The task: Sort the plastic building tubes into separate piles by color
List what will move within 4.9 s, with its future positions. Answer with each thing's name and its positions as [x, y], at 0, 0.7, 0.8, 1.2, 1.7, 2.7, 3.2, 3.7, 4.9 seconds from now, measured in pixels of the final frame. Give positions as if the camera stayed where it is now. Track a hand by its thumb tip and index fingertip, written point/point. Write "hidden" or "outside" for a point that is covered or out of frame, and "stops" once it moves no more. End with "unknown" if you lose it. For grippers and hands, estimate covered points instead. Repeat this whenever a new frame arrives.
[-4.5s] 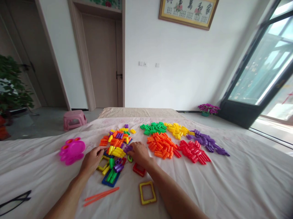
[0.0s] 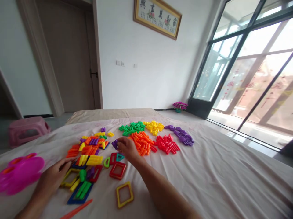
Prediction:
yellow tube piece: [94, 162] [94, 162] [94, 162] [94, 162] [94, 162] [94, 162] [94, 162] [94, 162] [125, 135]
right hand: [117, 144]/[116, 143] [179, 133]/[178, 131] [173, 134]/[172, 130] [116, 158]/[110, 156] [87, 178]/[85, 175] [184, 144]/[194, 137] [170, 135]/[180, 130] [160, 130]/[158, 127] [127, 137]/[127, 139]

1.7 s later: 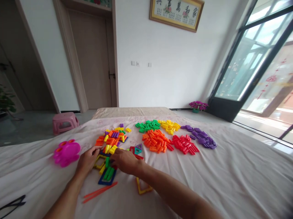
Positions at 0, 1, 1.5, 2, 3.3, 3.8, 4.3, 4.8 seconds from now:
yellow tube piece: [117, 152] [117, 152] [117, 152] [117, 152] [143, 131] hidden hidden hidden
right hand: [112, 164]/[111, 162] [204, 147]/[217, 140] [187, 135]/[198, 131] [178, 130]/[175, 126] [145, 133]/[144, 135] [168, 129]/[169, 125] [131, 146]/[126, 143] [122, 156]/[120, 151]

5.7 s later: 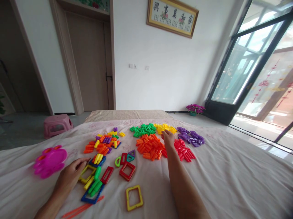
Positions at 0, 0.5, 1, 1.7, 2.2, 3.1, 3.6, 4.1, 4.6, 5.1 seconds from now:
yellow tube piece: [98, 159] [98, 159] [101, 162] [143, 128] hidden hidden hidden hidden hidden hidden
orange tube piece: hidden [89, 158] [89, 158] [89, 158] [89, 158] [87, 168] [128, 140] hidden hidden hidden
green tube piece: [98, 173] [98, 173] [98, 173] [98, 173] [98, 173] [98, 173] [98, 173] [98, 173] [96, 177] [129, 137]
left hand: [86, 162]/[88, 160] [86, 162]/[90, 159] [94, 163]/[98, 157] [93, 162]/[97, 159] [93, 163]/[97, 159] [88, 161]/[92, 158] stops

